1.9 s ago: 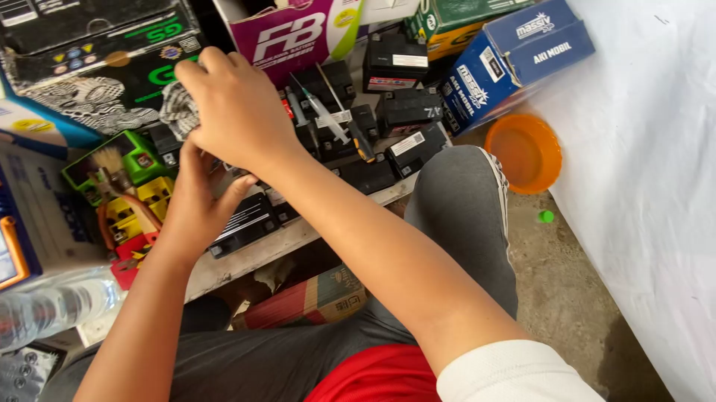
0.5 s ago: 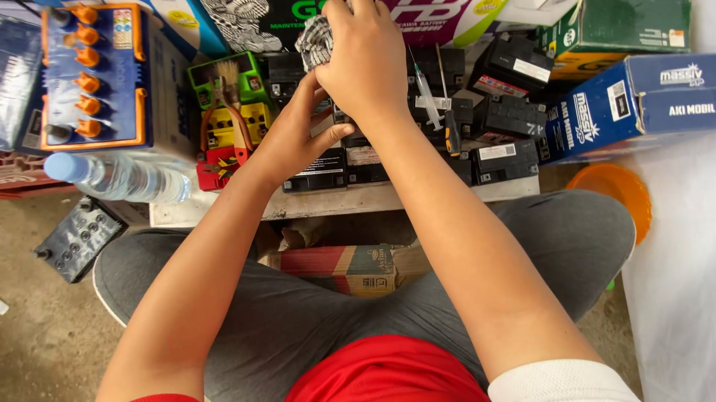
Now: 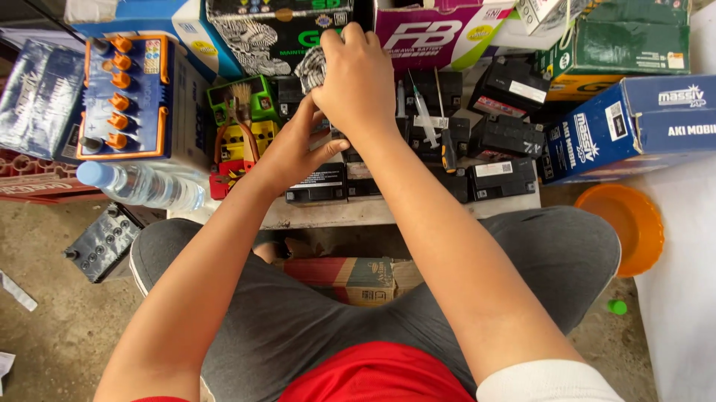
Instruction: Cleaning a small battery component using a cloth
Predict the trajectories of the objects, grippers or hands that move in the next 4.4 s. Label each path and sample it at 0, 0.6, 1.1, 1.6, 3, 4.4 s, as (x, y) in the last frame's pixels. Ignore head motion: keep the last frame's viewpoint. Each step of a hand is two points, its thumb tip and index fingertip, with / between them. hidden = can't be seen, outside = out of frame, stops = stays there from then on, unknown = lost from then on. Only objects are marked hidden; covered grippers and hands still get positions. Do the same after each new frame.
black-and-white checked cloth: (312, 69) (309, 69) (309, 70) (312, 69) (314, 64) (325, 62)
small black battery: (339, 132) (338, 131) (339, 130) (337, 127) (341, 127) (349, 122)
left hand: (346, 141)/(336, 91) (349, 141)/(335, 88) (351, 141)/(339, 83) (351, 141)/(336, 89) (353, 137)/(342, 92) (358, 131)/(349, 94)

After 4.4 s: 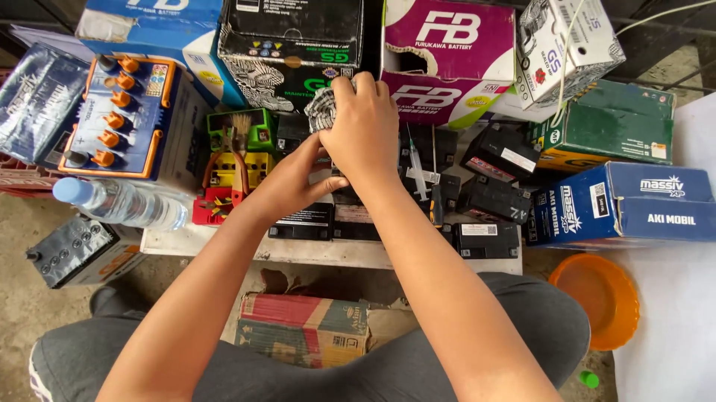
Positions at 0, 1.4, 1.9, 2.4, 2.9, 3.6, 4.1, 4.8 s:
black-and-white checked cloth: (322, 109) (323, 111) (322, 111) (329, 108) (332, 106) (329, 108) (331, 153) (377, 140)
small black battery: (339, 170) (340, 171) (338, 167) (338, 164) (339, 162) (338, 165) (332, 181) (360, 149)
left hand: (347, 181)/(342, 142) (347, 181)/(338, 144) (347, 180)/(340, 144) (346, 184)/(334, 132) (349, 186)/(334, 130) (347, 185)/(336, 131) (339, 185)/(335, 151) (360, 180)/(348, 117)
right hand: (344, 126)/(341, 96) (343, 128)/(338, 91) (346, 126)/(337, 93) (342, 123)/(338, 89) (346, 117)/(339, 85) (336, 111)/(334, 82) (344, 165)/(327, 134) (387, 161)/(382, 118)

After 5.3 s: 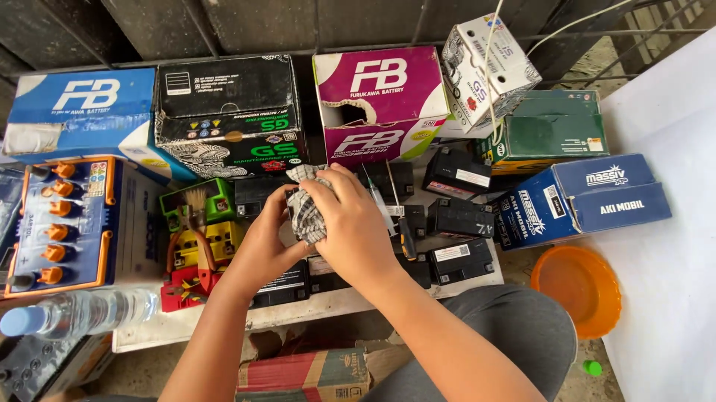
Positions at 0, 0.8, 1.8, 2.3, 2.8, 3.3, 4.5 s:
black-and-white checked cloth: (308, 207) (280, 215) (296, 203) (298, 200) (304, 191) (315, 192) (305, 199)
right hand: (325, 224)/(303, 183) (295, 225)/(273, 191) (317, 210)/(293, 175) (317, 205)/(298, 174) (320, 203)/(308, 168) (334, 209)/(317, 170) (330, 214)/(307, 172)

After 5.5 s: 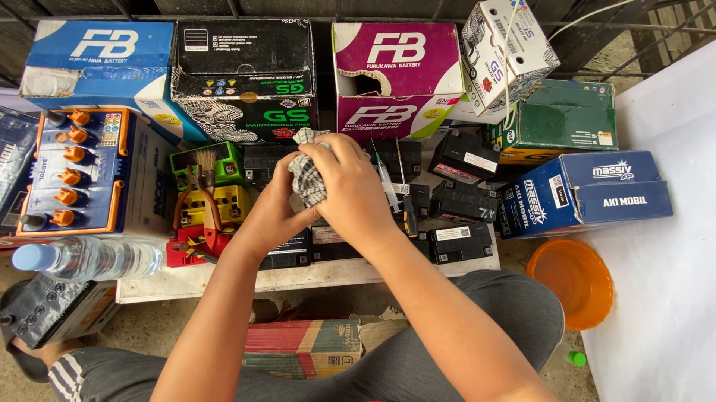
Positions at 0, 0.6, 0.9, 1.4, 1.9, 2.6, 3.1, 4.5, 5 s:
black-and-white checked cloth: (308, 173) (316, 166) (315, 167) (315, 165) (316, 167) (317, 168) (307, 171) (322, 172) (326, 171)
small black battery: (311, 199) (309, 186) (309, 187) (309, 186) (309, 187) (310, 188) (308, 198) (314, 189) (315, 183)
right hand: (328, 186)/(301, 147) (336, 186)/(319, 139) (337, 187)/(318, 139) (335, 186)/(318, 139) (335, 187)/(318, 141) (338, 186)/(319, 139) (327, 183)/(303, 146) (340, 189)/(316, 141) (351, 196)/(315, 136)

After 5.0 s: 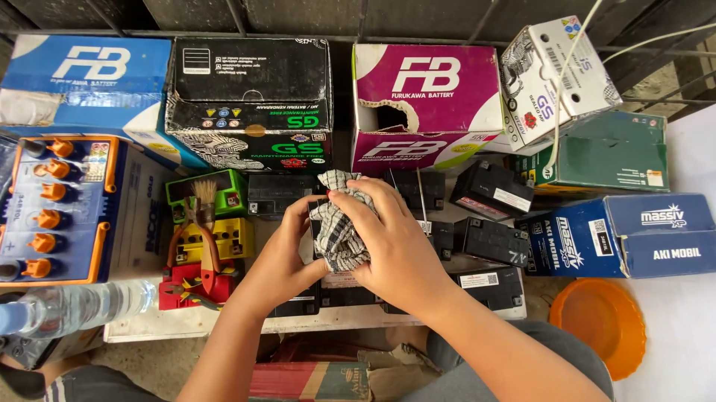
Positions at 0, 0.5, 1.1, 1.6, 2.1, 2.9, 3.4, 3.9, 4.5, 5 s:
black-and-white checked cloth: (341, 226) (346, 218) (340, 215) (332, 219) (333, 222) (334, 218) (335, 218) (316, 215) (321, 219) (324, 217)
small black battery: (327, 232) (329, 228) (324, 228) (319, 233) (320, 231) (322, 234) (321, 232) (305, 232) (306, 227) (309, 228)
left hand: (339, 262)/(323, 197) (342, 260)/(321, 197) (343, 259)/(321, 200) (344, 261)/(321, 202) (347, 262)/(321, 202) (348, 262)/(324, 198) (345, 263)/(320, 198) (328, 261)/(301, 198) stops
right hand: (368, 252)/(329, 189) (380, 239)/(337, 185) (364, 234)/(338, 185) (343, 250)/(337, 195) (349, 249)/(339, 199) (360, 238)/(340, 191) (364, 238)/(338, 191) (341, 237)/(318, 192) (339, 242)/(319, 193) (348, 236)/(318, 190)

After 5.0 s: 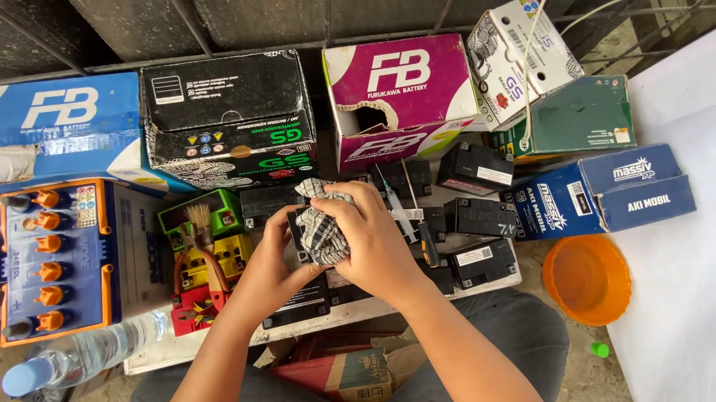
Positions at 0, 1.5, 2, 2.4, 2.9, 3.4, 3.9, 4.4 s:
black-and-white checked cloth: (322, 227) (322, 227) (325, 219) (319, 227) (312, 227) (313, 226) (289, 235) (300, 235)
small black battery: (308, 237) (307, 237) (310, 235) (307, 236) (303, 241) (304, 239) (300, 248) (295, 257)
right hand: (347, 240)/(312, 204) (322, 240)/(312, 202) (342, 235)/(320, 195) (346, 240)/(311, 207) (338, 241)/(307, 205) (337, 241)/(307, 202) (323, 246)/(280, 212) (337, 246)/(289, 206)

